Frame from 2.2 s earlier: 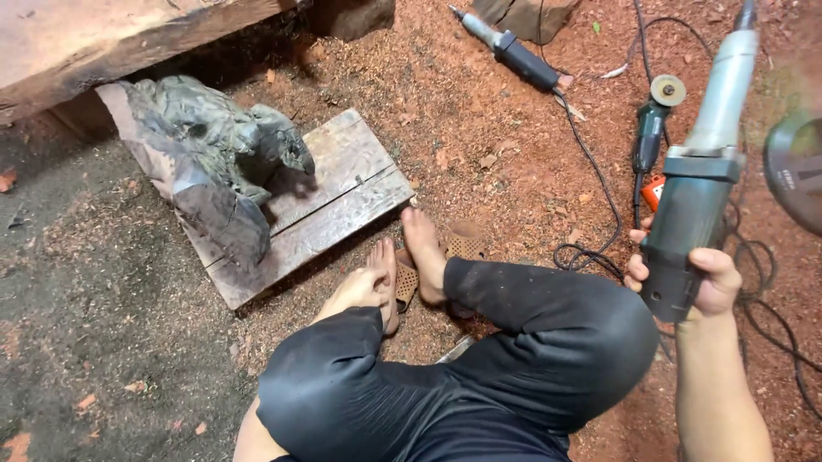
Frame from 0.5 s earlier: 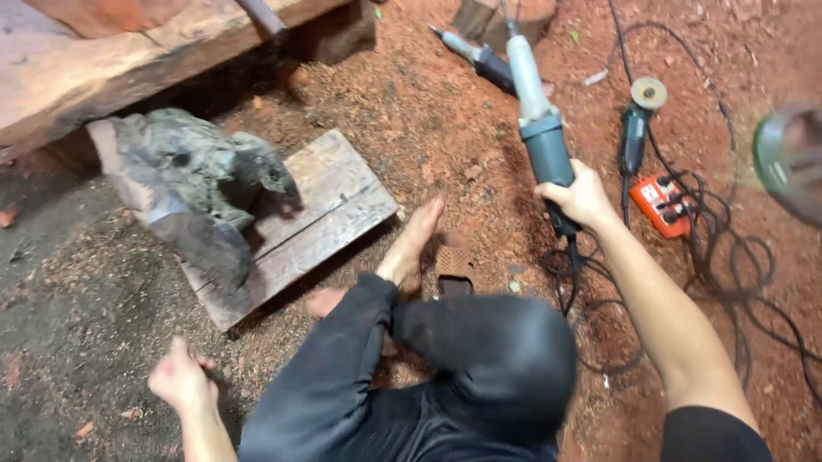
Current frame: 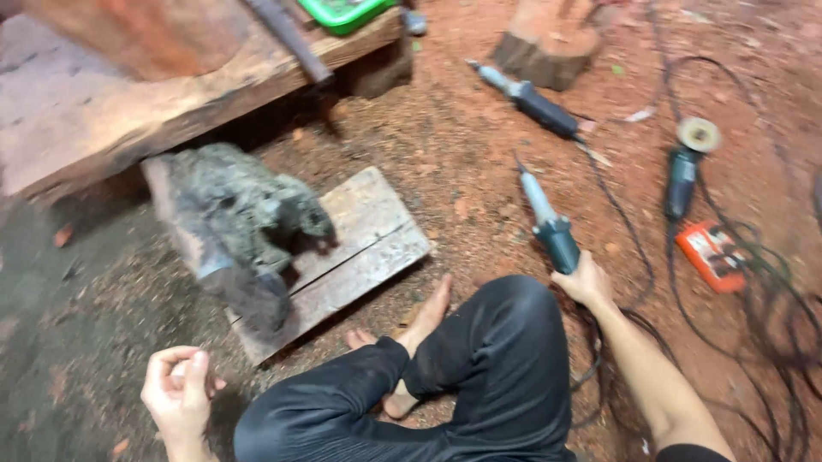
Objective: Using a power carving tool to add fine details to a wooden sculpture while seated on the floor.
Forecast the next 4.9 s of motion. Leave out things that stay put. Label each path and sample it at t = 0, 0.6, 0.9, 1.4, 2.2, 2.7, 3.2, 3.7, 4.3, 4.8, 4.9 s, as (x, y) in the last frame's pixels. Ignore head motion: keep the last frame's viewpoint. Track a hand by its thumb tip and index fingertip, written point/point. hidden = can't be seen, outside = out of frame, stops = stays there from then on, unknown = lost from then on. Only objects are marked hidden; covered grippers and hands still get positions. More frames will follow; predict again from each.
teal and silver die grinder: (552, 231) (506, 208) (507, 251) stops
dark carved wooden sculpture: (234, 225) (234, 225) (234, 225) (237, 216) (222, 225) (222, 234) (228, 238) (231, 229) (233, 243) (222, 238) (225, 240)
left hand: (199, 360)/(193, 357) (306, 360)/(263, 346) (284, 334)/(200, 342) (295, 302)/(231, 313) (260, 320)/(194, 320) (267, 317)/(201, 319) (290, 306)/(202, 320) (283, 307)/(191, 296) (305, 308)/(218, 309) (277, 328)/(176, 324) (278, 324)/(182, 322)
right hand: (555, 278)/(576, 261) (531, 251)/(542, 244) (511, 190)/(521, 178) (332, 236)/(331, 206) (327, 240)/(334, 230) (328, 238)/(329, 224) (336, 236)/(332, 215) (340, 240)/(332, 218) (336, 234)/(336, 218) (335, 252)/(333, 236) (336, 253)/(331, 231)

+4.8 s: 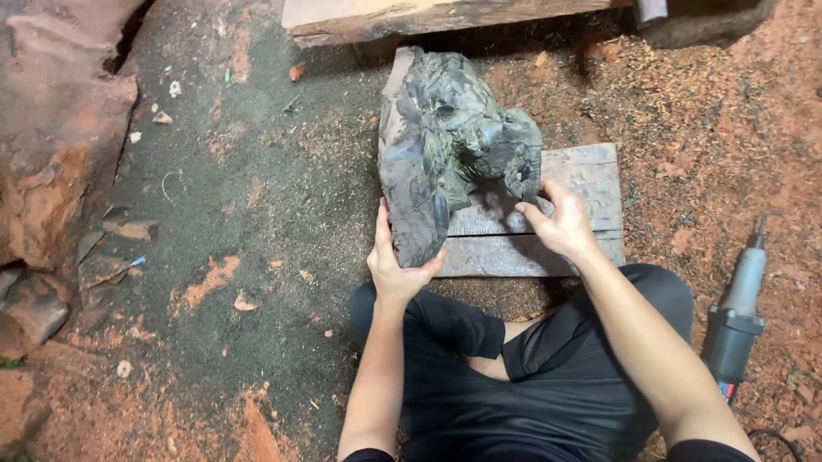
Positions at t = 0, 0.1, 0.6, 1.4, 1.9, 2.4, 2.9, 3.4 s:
dark carved wooden sculpture: (443, 148) (443, 151) (451, 149) (459, 130) (436, 149) (437, 158) (439, 157) (440, 164)
dark brown wooden stick: (651, 10) (651, 10) (652, 9) (652, 7) (659, 118) (565, 149) (611, 132) (571, 150)
left hand: (445, 248)/(381, 203) (448, 246)/(386, 204) (477, 239)/(417, 201) (482, 154)/(481, 134) (460, 170)/(452, 160) (465, 184)/(460, 174) (464, 172)/(464, 161) (471, 176)/(469, 163)
right hand: (522, 207)/(529, 190) (522, 208)/(529, 185) (542, 196)/(544, 170) (647, 7)/(635, 11) (620, 229)/(632, 212) (556, 191)/(555, 185) (660, 145)/(644, 143) (625, 164)/(620, 153)

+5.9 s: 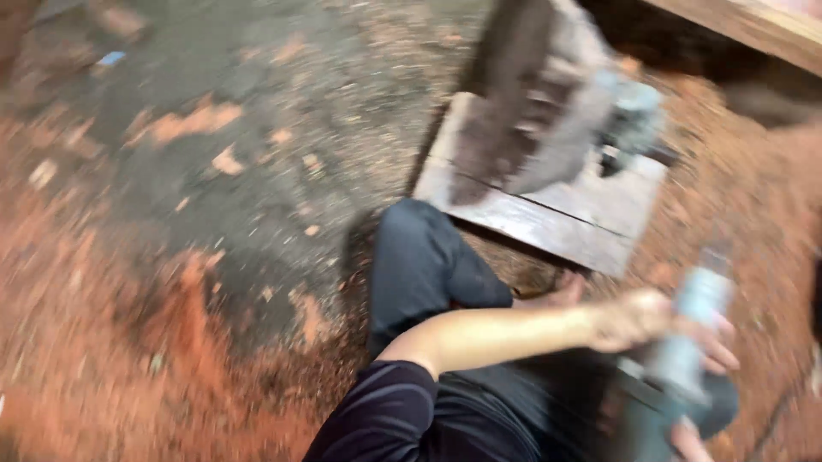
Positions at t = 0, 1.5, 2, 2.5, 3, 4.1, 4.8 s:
teal and silver die grinder: (668, 379) (601, 293) (597, 292) (598, 292) (602, 295) (605, 296) (612, 297)
left hand: (684, 324)/(698, 331) (644, 208)/(670, 196) (638, 211)/(675, 197) (639, 212)/(679, 196) (643, 214)/(683, 195) (651, 209)/(678, 198) (650, 213)/(682, 197)

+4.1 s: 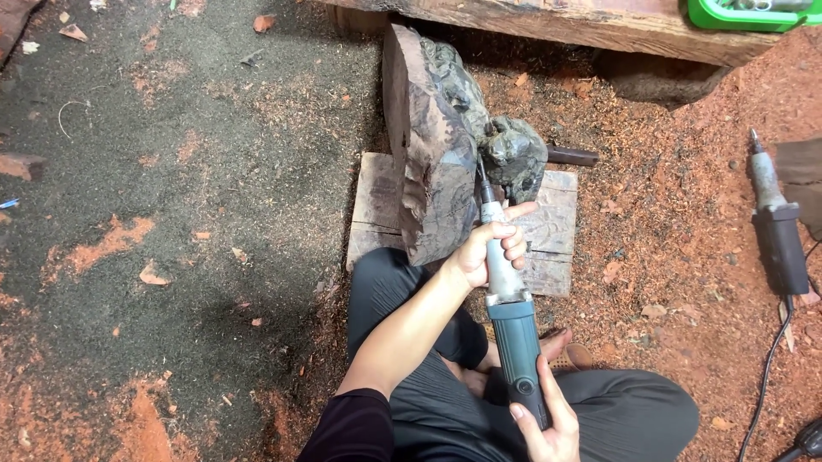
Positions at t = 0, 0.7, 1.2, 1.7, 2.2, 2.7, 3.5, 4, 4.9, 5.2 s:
right hand: (516, 415)/(540, 363) (535, 411)/(557, 356) (534, 410)/(553, 357) (539, 403)/(559, 354) (532, 404)/(557, 358) (524, 403)/(551, 361) stops

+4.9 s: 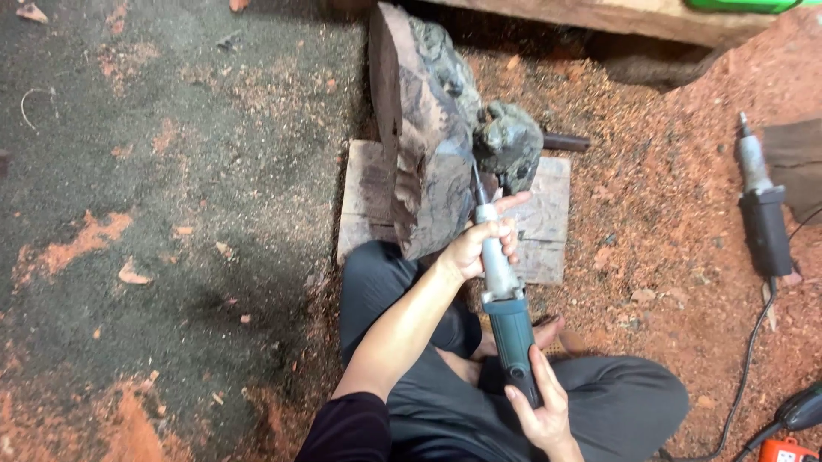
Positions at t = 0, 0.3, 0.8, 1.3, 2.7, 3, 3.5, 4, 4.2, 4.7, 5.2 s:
teal and silver die grinder: (505, 305) (506, 303) (507, 304) (520, 304) (547, 292) (540, 292) (525, 291) (519, 299) (518, 302) (519, 305) (526, 308)
left hand: (503, 232)/(524, 195) (504, 232)/(525, 196) (504, 232)/(524, 196) (513, 232)/(527, 194) (531, 226)/(530, 194) (523, 223)/(527, 194) (509, 219)/(524, 198) (515, 216)/(532, 214) (517, 219)/(541, 200) (518, 222)/(540, 192) (525, 221)/(531, 220)
right hand: (509, 392)/(533, 351) (511, 393)/(534, 351) (513, 392)/(535, 349) (531, 394)/(553, 348) (579, 376)/(584, 322) (568, 377)/(578, 325) (552, 386)/(566, 332) (530, 397)/(553, 348) (525, 401)/(550, 353) (524, 402)/(550, 355) (534, 412)/(563, 364)

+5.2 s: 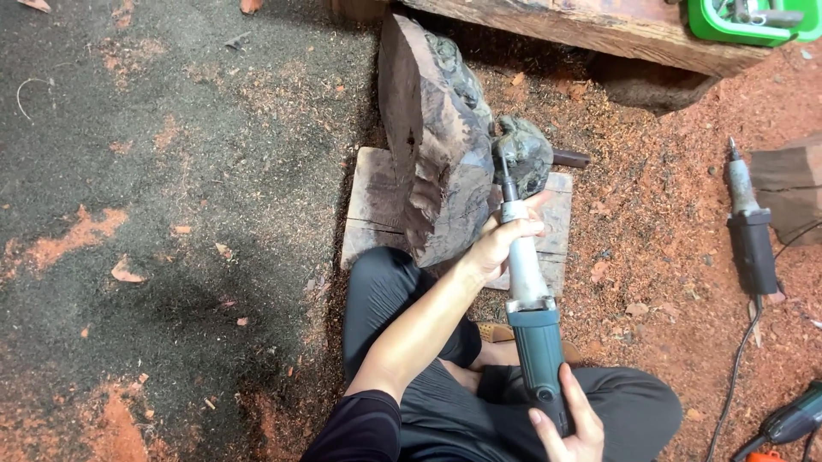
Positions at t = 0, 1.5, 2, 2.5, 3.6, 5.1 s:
teal and silver die grinder: (532, 316) (563, 303) (561, 303) (562, 305) (559, 315) (530, 343)
left hand: (536, 230)/(541, 229) (543, 238)/(546, 234) (541, 235)/(542, 208) (541, 238)/(540, 200) (542, 248)/(550, 240) (559, 263)/(553, 236)
right hand: (534, 420)/(565, 372) (593, 395)/(609, 341) (594, 394)/(607, 339) (593, 396)/(605, 340) (592, 397)/(600, 340) (514, 429)/(512, 378)

